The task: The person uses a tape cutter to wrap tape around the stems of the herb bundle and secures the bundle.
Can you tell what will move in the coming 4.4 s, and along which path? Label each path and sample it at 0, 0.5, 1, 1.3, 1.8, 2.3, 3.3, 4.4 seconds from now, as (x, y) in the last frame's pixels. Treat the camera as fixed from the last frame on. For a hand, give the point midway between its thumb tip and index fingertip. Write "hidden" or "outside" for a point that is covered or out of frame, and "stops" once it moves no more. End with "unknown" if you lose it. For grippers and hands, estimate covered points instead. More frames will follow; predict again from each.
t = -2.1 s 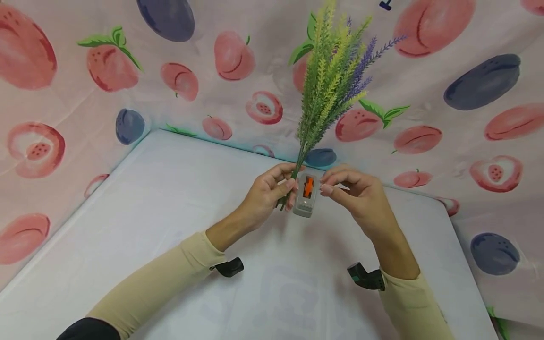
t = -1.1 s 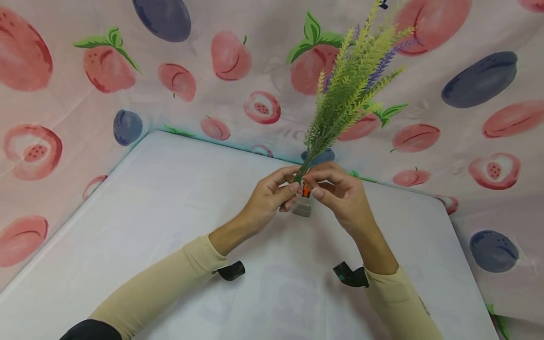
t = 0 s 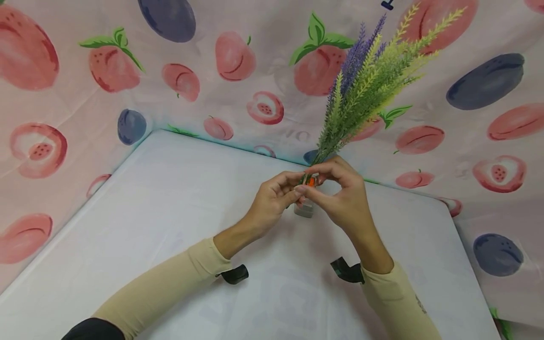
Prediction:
purple and yellow-green artificial herb bundle: (350, 107) (347, 104) (350, 105) (342, 104) (353, 106) (351, 105) (342, 103) (326, 100)
strip of clear tape: hidden hidden (307, 168) (306, 166) (308, 158) (309, 155) (307, 154) (313, 159)
right hand: (304, 182) (308, 179) (310, 175) (312, 171) (310, 173) (313, 172) (317, 162) (321, 157)

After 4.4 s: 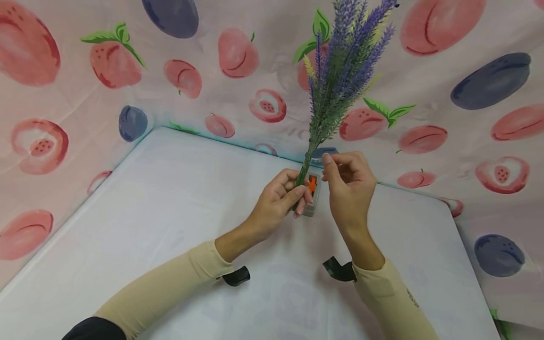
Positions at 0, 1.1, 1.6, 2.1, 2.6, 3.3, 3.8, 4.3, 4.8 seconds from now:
purple and yellow-green artificial herb bundle: (332, 99) (321, 100) (326, 101) (336, 102) (343, 102) (332, 104) (348, 109) (348, 109) (342, 108)
left hand: (307, 185) (304, 181) (305, 182) (307, 188) (309, 187) (303, 192) (308, 203) stops
right hand: (325, 159) (303, 170) (312, 165) (308, 170) (307, 170) (303, 170) (304, 185) (304, 175) (308, 185)

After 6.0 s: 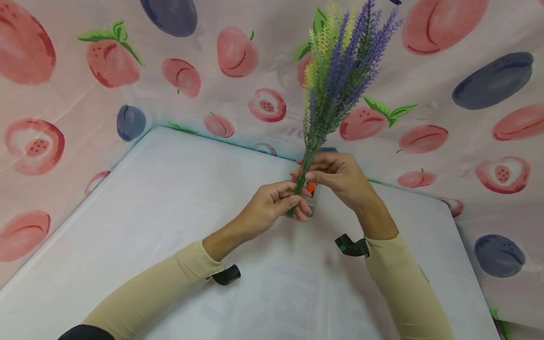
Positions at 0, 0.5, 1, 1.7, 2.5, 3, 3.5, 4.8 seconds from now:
purple and yellow-green artificial herb bundle: (325, 105) (321, 103) (316, 103) (322, 103) (324, 109) (310, 120) (291, 137) (257, 189)
left hand: (306, 199) (303, 190) (300, 194) (298, 195) (295, 197) (288, 205) (275, 214) (250, 233)
right hand: (304, 171) (307, 157) (304, 156) (303, 163) (304, 158) (298, 164) (283, 174) (256, 204)

